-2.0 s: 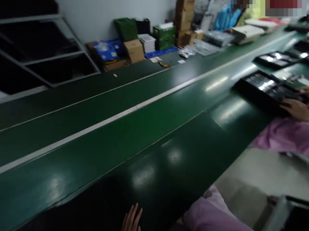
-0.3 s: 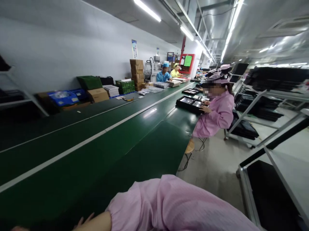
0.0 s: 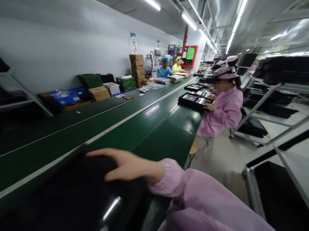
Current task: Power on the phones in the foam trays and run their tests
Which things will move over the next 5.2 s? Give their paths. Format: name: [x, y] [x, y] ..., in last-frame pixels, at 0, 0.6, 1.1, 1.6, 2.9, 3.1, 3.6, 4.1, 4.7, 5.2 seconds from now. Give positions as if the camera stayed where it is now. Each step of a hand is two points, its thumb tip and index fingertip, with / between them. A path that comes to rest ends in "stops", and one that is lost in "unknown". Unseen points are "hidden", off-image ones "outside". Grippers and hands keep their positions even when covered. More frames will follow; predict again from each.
black foam tray holding four phones: [80, 199] [139, 185] [137, 178] [134, 181] stops
right hand: [87, 188]/[84, 161] [162, 142]/[155, 138] [153, 151]/[157, 147] [148, 155]/[154, 148] [124, 196]/[133, 177] [122, 199]/[131, 174] [120, 201]/[127, 179] [132, 204]/[128, 200] [146, 170]/[144, 172] [156, 156]/[153, 157]

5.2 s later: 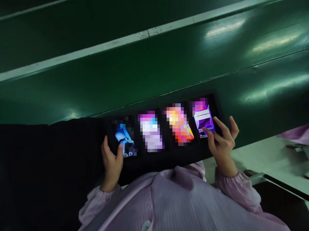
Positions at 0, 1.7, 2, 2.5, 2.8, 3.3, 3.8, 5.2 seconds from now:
right hand: [206, 130]/[201, 128] [191, 137]/[183, 133] [191, 141]/[183, 141] [188, 137]/[183, 136] [191, 136]/[184, 135] [183, 136]/[183, 126] [182, 136]/[183, 125] [159, 157]/[156, 151]

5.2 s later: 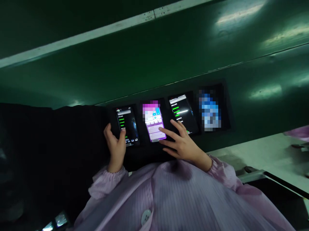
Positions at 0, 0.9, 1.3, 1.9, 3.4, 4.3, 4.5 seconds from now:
right hand: [163, 147]/[159, 141] [157, 144]/[156, 141] [159, 140]/[155, 135] [161, 134]/[156, 131] [154, 137]/[149, 127] [218, 126]/[212, 121] [223, 128]/[216, 121]

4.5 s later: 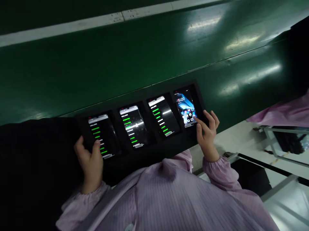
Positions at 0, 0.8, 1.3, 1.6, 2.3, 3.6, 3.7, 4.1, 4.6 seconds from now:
right hand: [198, 124]/[192, 118] [198, 122]/[192, 122] [189, 120]/[187, 114] [187, 119]/[187, 111] [201, 121]/[191, 121] [155, 143]/[151, 138] [147, 147]/[143, 140] [144, 146]/[141, 137] [150, 142]/[145, 135]

